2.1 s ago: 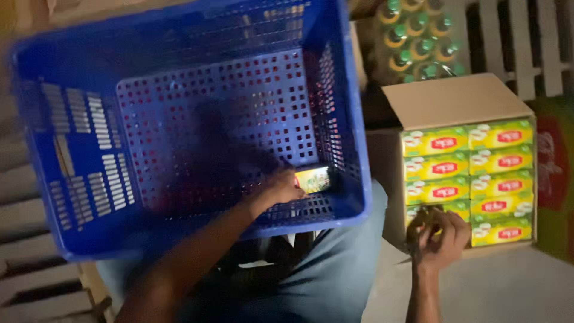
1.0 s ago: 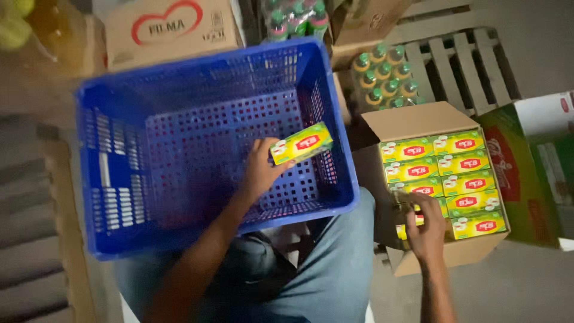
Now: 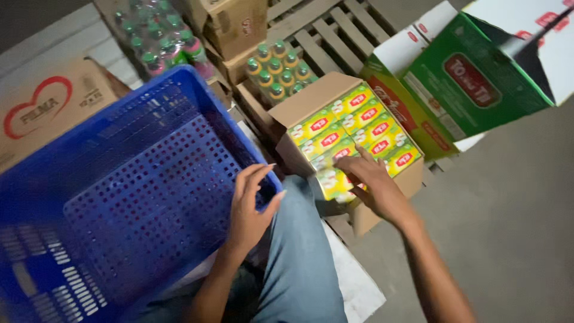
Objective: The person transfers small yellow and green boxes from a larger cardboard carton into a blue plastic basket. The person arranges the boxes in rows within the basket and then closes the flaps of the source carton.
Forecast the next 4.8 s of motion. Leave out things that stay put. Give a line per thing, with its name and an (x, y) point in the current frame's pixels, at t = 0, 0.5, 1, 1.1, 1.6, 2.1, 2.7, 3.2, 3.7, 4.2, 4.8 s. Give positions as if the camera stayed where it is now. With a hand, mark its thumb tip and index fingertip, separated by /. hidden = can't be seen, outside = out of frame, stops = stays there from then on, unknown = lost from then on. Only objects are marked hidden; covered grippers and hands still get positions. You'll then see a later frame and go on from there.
small yellow-green tea box: (341, 182) (360, 191) (359, 193) (360, 193) (358, 194) (361, 193) (357, 196) (355, 194) hidden hidden (361, 187)
left hand: (282, 193)/(272, 166) (269, 202)/(263, 181) (266, 199)/(264, 184) (266, 200)/(265, 184) (265, 200)/(268, 186) (255, 197)/(268, 187) (255, 200)/(268, 187) (262, 201)/(270, 189) stops
right hand: (353, 193)/(335, 166) (365, 186)/(356, 177) (364, 187)/(351, 175) (369, 186)/(353, 173) (372, 191)/(359, 175) (377, 188)/(360, 175) (371, 192)/(353, 179) (337, 212)/(351, 176) (345, 155)/(374, 146) (341, 150)/(368, 138) (327, 141)/(352, 125)

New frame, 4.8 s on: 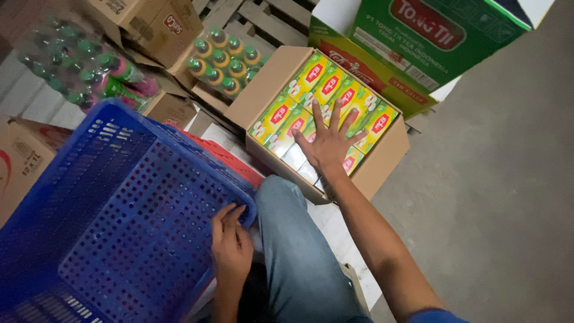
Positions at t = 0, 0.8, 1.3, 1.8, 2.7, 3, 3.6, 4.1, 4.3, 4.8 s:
left hand: (235, 223)/(243, 209) (237, 224)/(243, 205) (235, 219)/(241, 204) (235, 220)/(241, 205) (244, 154)/(246, 141) (237, 109)/(224, 111) (247, 107)/(260, 102) (299, 143)/(289, 113) (299, 144)/(261, 105) (286, 155)/(252, 120)
right hand: (293, 130)/(316, 103) (285, 127)/(301, 96) (386, 169)/(382, 177) (385, 175)/(401, 152) (312, 154)/(322, 134) (312, 153)/(320, 129) (313, 152)/(321, 130) (340, 150)/(363, 135) (339, 143)/(372, 143) (333, 150)/(364, 147)

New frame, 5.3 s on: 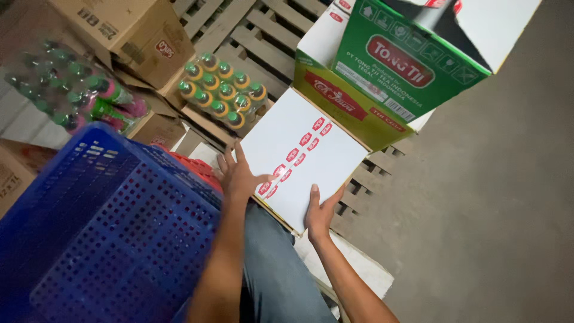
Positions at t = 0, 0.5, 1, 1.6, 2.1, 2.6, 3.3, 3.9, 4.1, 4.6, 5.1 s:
cardboard tea carton with white flaps: (299, 158) (301, 161) (313, 167) (314, 168) (313, 175) (319, 184) (319, 195) (320, 186) (321, 185) (322, 183) (325, 181)
left hand: (275, 178)/(237, 140) (290, 178)/(254, 145) (302, 178)/(289, 141) (298, 177)/(295, 150) (301, 183)/(309, 163) (343, 219)/(334, 181) (329, 221)/(322, 185) (306, 205)/(296, 181) (304, 202)/(295, 179) (272, 179)/(257, 177) (275, 183)/(261, 190)
right hand: (318, 181)/(348, 179) (351, 143)/(358, 151) (371, 167)/(373, 174) (376, 179)/(377, 187) (376, 191)/(377, 196) (375, 211)/(378, 222) (343, 251)/(360, 230) (315, 220)/(323, 192) (309, 209)/(315, 182) (318, 206)/(322, 183) (325, 203)/(329, 181)

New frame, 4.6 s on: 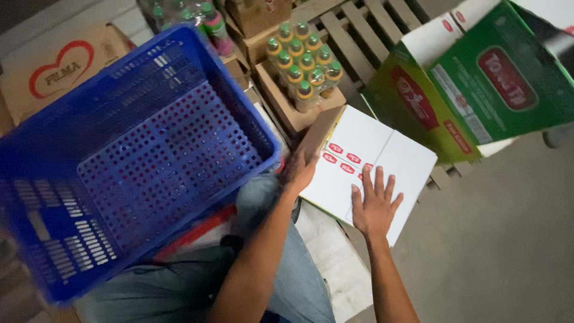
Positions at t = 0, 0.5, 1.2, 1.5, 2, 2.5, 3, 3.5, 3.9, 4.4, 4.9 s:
cardboard tea carton with white flaps: (363, 170) (367, 171) (376, 173) (378, 173) (366, 173) (361, 174) (362, 173) (355, 163) (349, 146) (351, 150) (357, 147)
left hand: (317, 150)/(301, 144) (318, 154)/(298, 159) (334, 155)/(285, 140) (332, 160)/(285, 135) (313, 153)/(308, 133) (366, 191)/(361, 170) (352, 189)/(342, 156) (345, 182)/(302, 154) (347, 191)/(308, 178) (354, 200)/(312, 182) (360, 196)/(311, 173)
right hand: (355, 187)/(365, 169) (362, 187)/(372, 170) (375, 192)/(385, 173) (377, 193)/(386, 174) (355, 186)/(364, 168) (372, 189)/(385, 173) (379, 193)/(410, 195) (380, 173)/(407, 174) (368, 131)/(396, 114) (371, 137)/(398, 119) (353, 134)/(365, 119)

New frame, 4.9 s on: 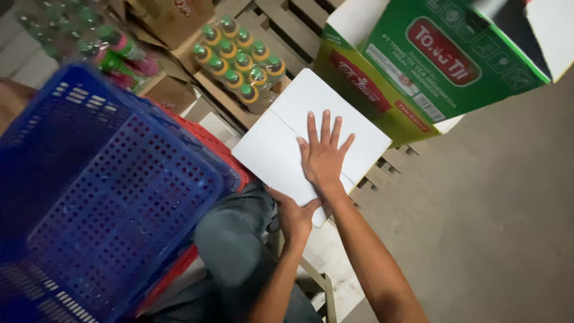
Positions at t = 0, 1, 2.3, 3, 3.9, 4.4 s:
cardboard tea carton with white flaps: (311, 145) (310, 153) (306, 158) stops
left hand: (324, 199)/(269, 186) (198, 303)/(181, 277) (220, 288)/(209, 274) stops
right hand: (300, 136)/(310, 115) (254, 155)/(258, 131) (219, 273)/(226, 265) (218, 275)/(226, 265) (219, 275)/(228, 263) (237, 263)/(238, 256)

